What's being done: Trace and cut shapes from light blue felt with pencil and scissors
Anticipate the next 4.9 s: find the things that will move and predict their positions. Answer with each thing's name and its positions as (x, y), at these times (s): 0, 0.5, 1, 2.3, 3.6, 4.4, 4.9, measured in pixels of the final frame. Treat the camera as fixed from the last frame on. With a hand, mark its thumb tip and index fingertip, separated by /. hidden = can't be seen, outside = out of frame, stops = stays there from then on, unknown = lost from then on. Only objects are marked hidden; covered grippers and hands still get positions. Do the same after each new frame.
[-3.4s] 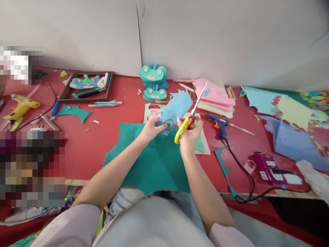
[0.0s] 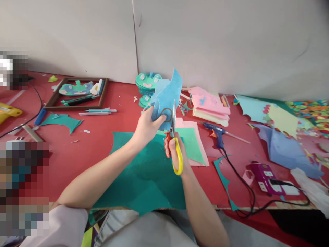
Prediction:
scissors with yellow and red handles: hidden hidden (172, 135) (167, 138) (166, 139) (168, 138) (171, 136)
light blue felt piece: (167, 100) (166, 100) (167, 97) (160, 91) (151, 92) (158, 98) (167, 102)
left hand: (164, 116)/(163, 116) (163, 116)/(162, 117) (160, 114)/(159, 117) (154, 107)/(152, 107) (145, 104)/(146, 104) (153, 110)/(152, 111) (160, 116)/(160, 117)

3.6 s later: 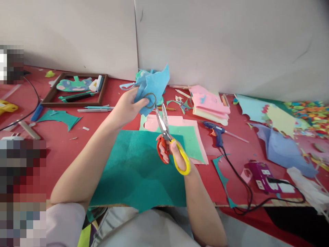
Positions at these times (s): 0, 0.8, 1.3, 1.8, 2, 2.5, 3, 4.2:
light blue felt piece: (153, 89) (159, 95) (169, 99) (171, 97) (172, 97) (173, 98) (172, 98) (170, 104)
left hand: (146, 102)/(148, 101) (154, 107)/(153, 109) (161, 114)/(161, 114) (161, 113)/(160, 115) (162, 115)/(159, 116) (161, 116)/(160, 117) (163, 114)/(161, 116) (160, 115)/(156, 119)
right hand: (172, 141)/(159, 141) (171, 139)/(160, 139) (171, 137)/(164, 135) (169, 139)/(164, 134) (169, 141)/(164, 132) (168, 139)/(165, 134) (167, 139)/(165, 134) (165, 142)/(164, 135)

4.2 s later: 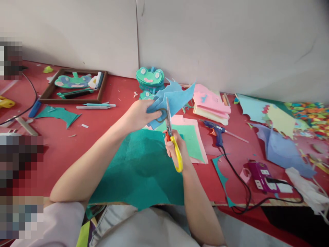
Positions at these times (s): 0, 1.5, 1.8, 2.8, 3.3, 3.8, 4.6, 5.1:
light blue felt piece: (171, 102) (170, 106) (169, 106) (187, 104) (184, 106) (180, 104) (180, 110) (183, 114)
left hand: (160, 113)/(157, 117) (157, 117)/(152, 119) (156, 117)/(150, 119) (178, 112)/(176, 113) (172, 111)/(171, 112) (169, 110)/(166, 112) (166, 113)/(165, 115) (166, 115)/(165, 116)

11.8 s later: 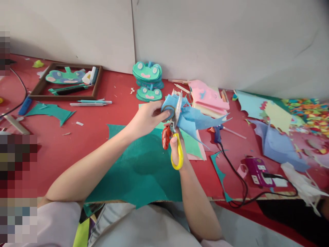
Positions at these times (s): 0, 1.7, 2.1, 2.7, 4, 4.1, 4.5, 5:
light blue felt piece: (182, 114) (181, 112) (179, 111) (176, 111) (172, 112) stops
left hand: (170, 113)/(170, 116) (168, 109)/(165, 115) (168, 108)/(164, 115) (164, 111)/(158, 117) (164, 111)/(161, 117) stops

